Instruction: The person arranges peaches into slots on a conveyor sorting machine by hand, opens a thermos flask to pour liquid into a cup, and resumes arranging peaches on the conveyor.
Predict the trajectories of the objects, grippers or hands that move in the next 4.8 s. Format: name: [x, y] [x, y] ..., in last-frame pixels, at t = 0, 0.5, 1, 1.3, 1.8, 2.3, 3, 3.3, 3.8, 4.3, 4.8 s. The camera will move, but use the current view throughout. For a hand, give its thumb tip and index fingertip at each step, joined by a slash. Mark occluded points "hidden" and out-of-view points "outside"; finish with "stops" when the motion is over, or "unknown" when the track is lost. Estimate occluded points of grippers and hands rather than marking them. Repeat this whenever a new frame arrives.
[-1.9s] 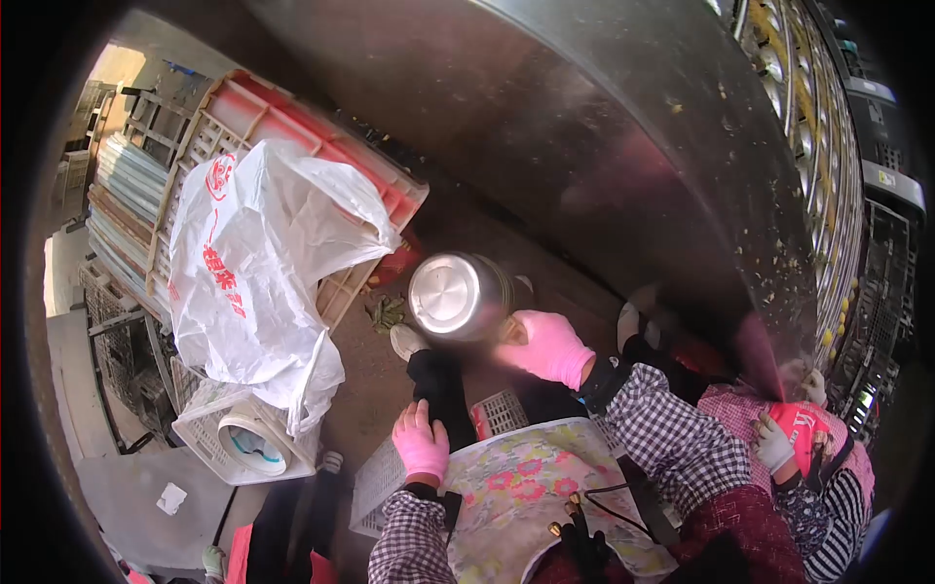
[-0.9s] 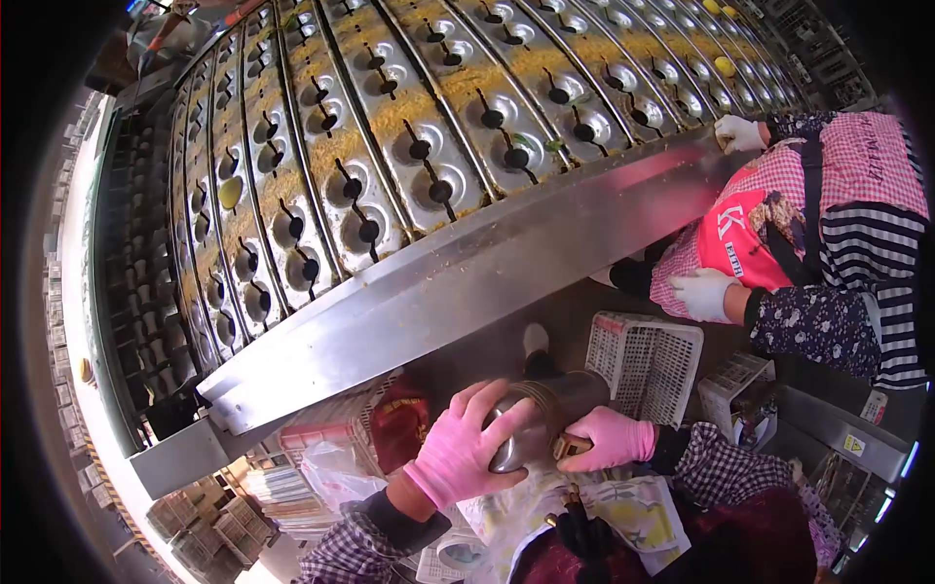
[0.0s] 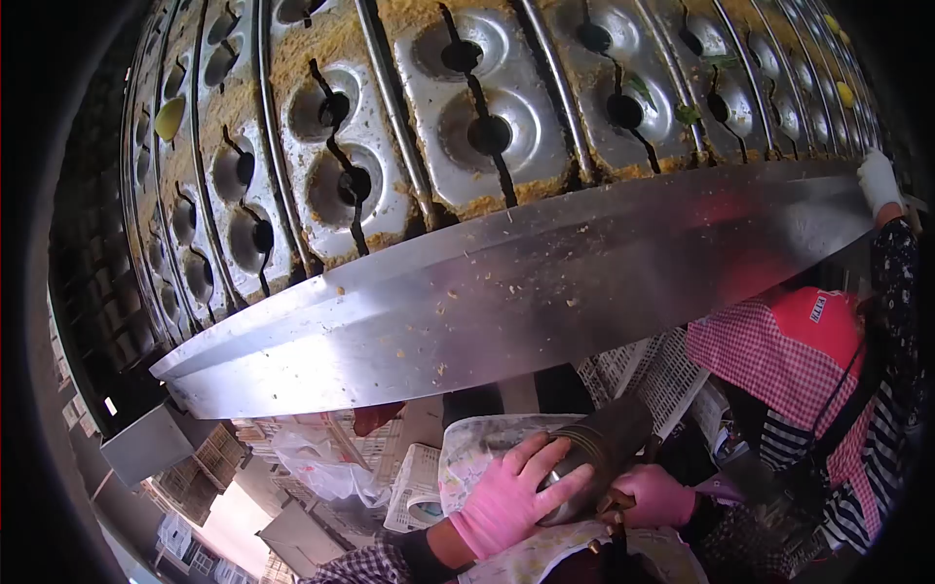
steel thermos flask with brown handle: [606, 442] [608, 451] [518, 512] [512, 514] [490, 553] [455, 539] [449, 542] [353, 520] [367, 497] [372, 488] [420, 490]
steel thermos cup lid: [564, 476] [561, 491] [450, 546] [429, 554] outside outside outside [200, 544] [240, 428] [224, 422] [187, 415]
dark thermos stopper with orange button: hidden hidden hidden hidden hidden hidden hidden [325, 502] [366, 479] [374, 471] [430, 472]
left hand: [555, 495]/[587, 466] [548, 533]/[579, 491] [453, 575]/[447, 540] outside/[394, 525] outside outside/[288, 528] outside/[289, 580] [246, 574]/[185, 448] [298, 444]/[219, 368] [276, 440]/[202, 391] [182, 372]/[145, 345]
right hand: [601, 525]/[612, 507] [605, 526]/[615, 508] [498, 574]/[520, 550] [476, 577]/[505, 549] outside/[469, 564] outside/[472, 565] outside/[443, 566] [379, 580]/[387, 559] [379, 552]/[391, 541] [384, 544]/[394, 531] [425, 543]/[431, 532]

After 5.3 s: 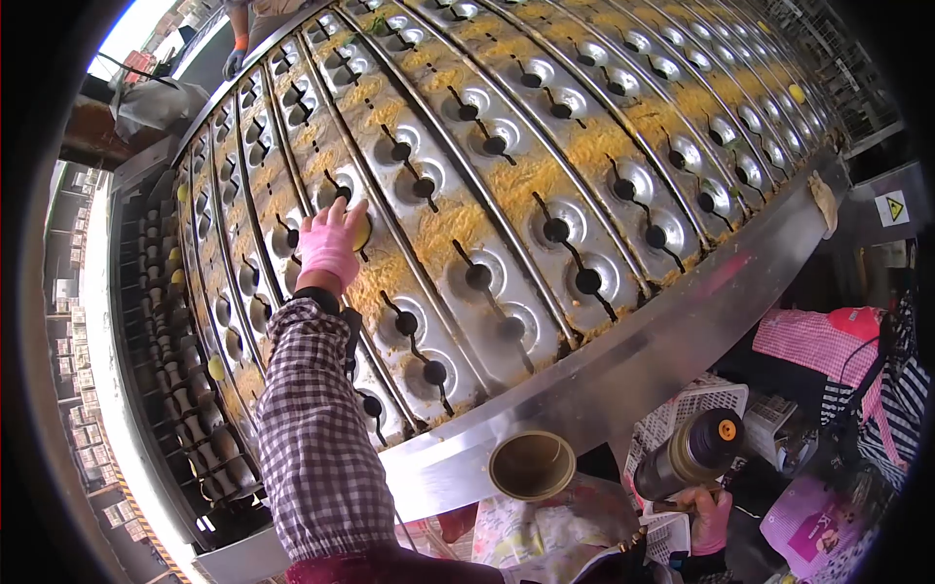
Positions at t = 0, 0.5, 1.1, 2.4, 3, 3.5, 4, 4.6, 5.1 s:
steel thermos flask with brown handle: [672, 463] [593, 500] [583, 506] [604, 560] outside outside outside [531, 582] outside
dark thermos stopper with orange button: [716, 437] [648, 485] [623, 492] [567, 574] outside outside outside [472, 580] outside
left hand: [344, 252]/[360, 205] [361, 244]/[345, 214] [356, 245]/[338, 212] outside/[611, 578] outside outside outside outside/[464, 554] outside/[443, 567]
right hand: [698, 491]/[690, 498] [619, 533]/[612, 540] [590, 541]/[585, 542] outside outside outside outside outside outside

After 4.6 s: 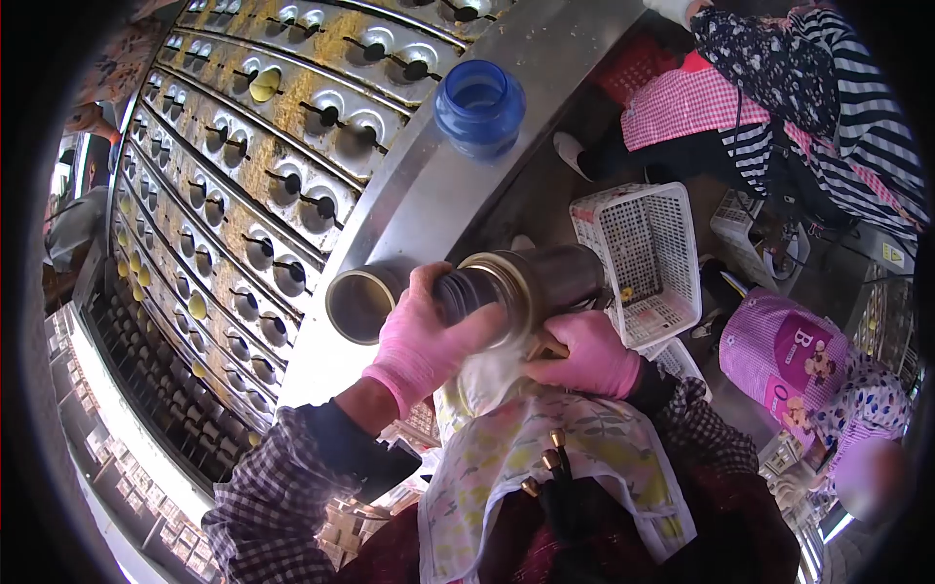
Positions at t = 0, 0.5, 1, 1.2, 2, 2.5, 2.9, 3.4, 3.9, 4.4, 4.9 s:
steel thermos flask with brown handle: [541, 285] [498, 293] [430, 364] [431, 360] [397, 372] [401, 358] [390, 369] [349, 448] stops
dark thermos stopper with orange button: [462, 296] [417, 298] [290, 426] [267, 428] [269, 416] [282, 410] [279, 419] [280, 451] [279, 453] [281, 457] [287, 460]
left hand: [496, 315]/[443, 275] [443, 297]/[407, 266] [250, 446]/[290, 379] [230, 441]/[273, 402] [238, 426]/[276, 397] [249, 419]/[285, 391] [249, 427]/[282, 399] [255, 457]/[284, 435] [255, 459]/[282, 433] [255, 465]/[286, 433] [261, 466]/[292, 438]
right hand: [523, 368]/[554, 353] [498, 371]/[529, 359] [458, 447]/[467, 429] [456, 454]/[468, 432] [385, 400]/[448, 387] [389, 370]/[447, 383] [377, 384]/[436, 398] [335, 461]/[375, 463] [338, 463]/[374, 473] [338, 470]/[381, 482] [333, 472]/[374, 480]

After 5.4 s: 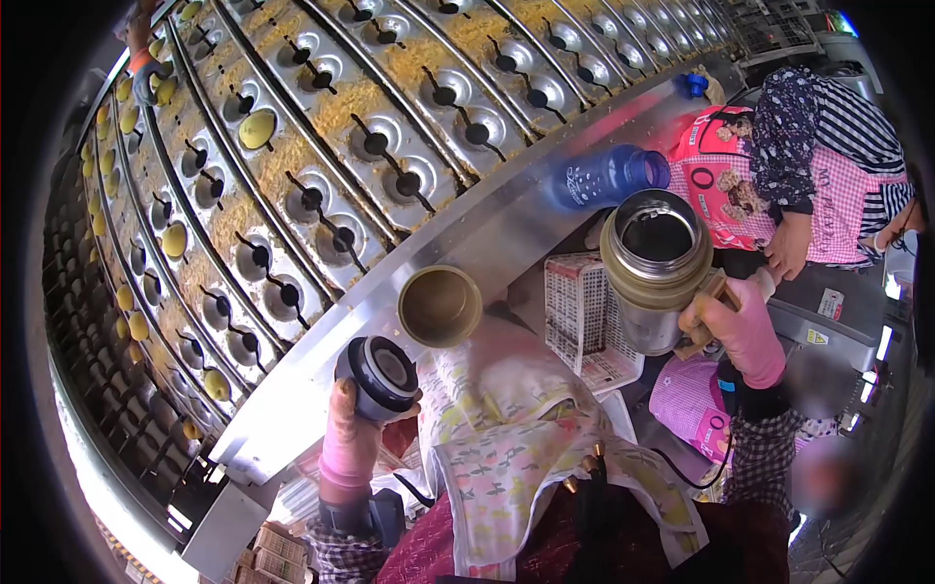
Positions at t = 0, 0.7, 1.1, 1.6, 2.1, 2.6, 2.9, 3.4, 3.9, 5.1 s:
steel thermos flask with brown handle: [654, 273] [447, 391] [451, 386] [452, 382] [452, 377] [422, 406] [380, 441] [342, 476] [234, 481] [101, 447]
dark thermos stopper with orange button: [378, 377] [311, 432] [308, 430] [305, 430] [303, 427] [283, 445] [260, 464] [262, 471] [253, 480] [260, 501]
left hand: [341, 387]/[376, 352] [281, 439]/[310, 410] [279, 437]/[309, 409] [274, 435]/[314, 415] [272, 432]/[311, 410] [258, 449]/[285, 417] [242, 457]/[260, 442] [242, 466]/[263, 449] [236, 473]/[252, 463] [243, 497]/[256, 489]
right hand: [695, 302]/[688, 311] [452, 443]/[475, 429] [449, 435]/[476, 423] [439, 428]/[480, 417] [440, 423]/[483, 414] [410, 451]/[454, 436] [380, 480]/[418, 461] [354, 505]/[373, 492] [247, 523]/[273, 496] [78, 469]/[91, 429]

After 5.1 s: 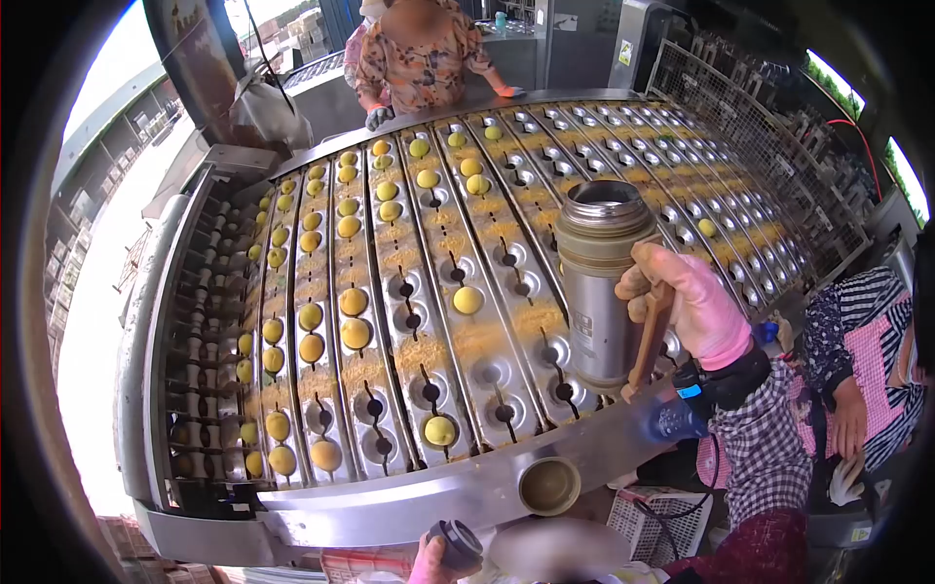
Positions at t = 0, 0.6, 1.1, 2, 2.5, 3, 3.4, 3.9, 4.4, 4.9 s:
steel thermos flask with brown handle: [603, 289] [453, 236] [391, 256] [240, 475] [213, 504] [221, 518] [227, 528] [231, 524] [229, 527] [216, 525]
dark thermos stopper with orange button: [457, 546] [384, 560] [351, 509] [200, 484] [175, 519] [184, 537] [190, 550] [188, 542] [185, 540] [174, 535]
left hand: [435, 535]/[459, 533] [358, 554]/[384, 550] [332, 497]/[363, 499] [211, 502]/[192, 457] [189, 531]/[155, 503] unknown
right hand: [657, 252]/[627, 270] [482, 176]/[466, 182] [429, 214]/[422, 229] [245, 504]/[268, 500] [215, 545]/[227, 540] unknown

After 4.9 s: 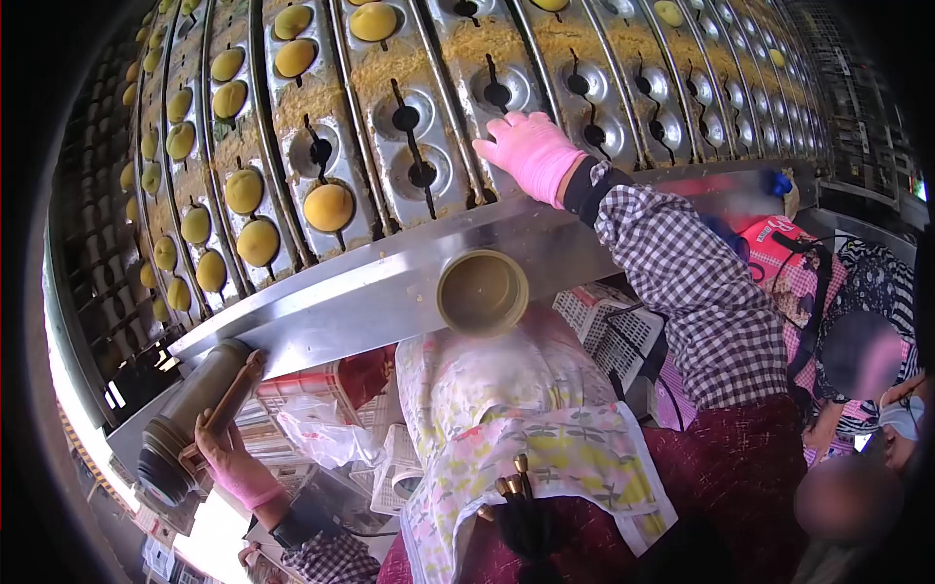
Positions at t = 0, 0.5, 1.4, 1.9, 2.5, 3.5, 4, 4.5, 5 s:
steel thermos flask with brown handle: [197, 409] [176, 417] [178, 405] [180, 397] [161, 405] [156, 413] [156, 413] [157, 415] [148, 414]
dark thermos stopper with orange button: [164, 474] [147, 473] hidden hidden hidden [134, 464] stops
orange-yellow peach: [329, 207] [329, 207] [329, 207] [329, 207] [329, 207] [325, 208] [316, 209] [300, 221] [284, 235]
left hand: [199, 435]/[197, 413] [178, 434]/[178, 414] unknown
right hand: [528, 175]/[492, 146] [518, 149]/[512, 119] unknown

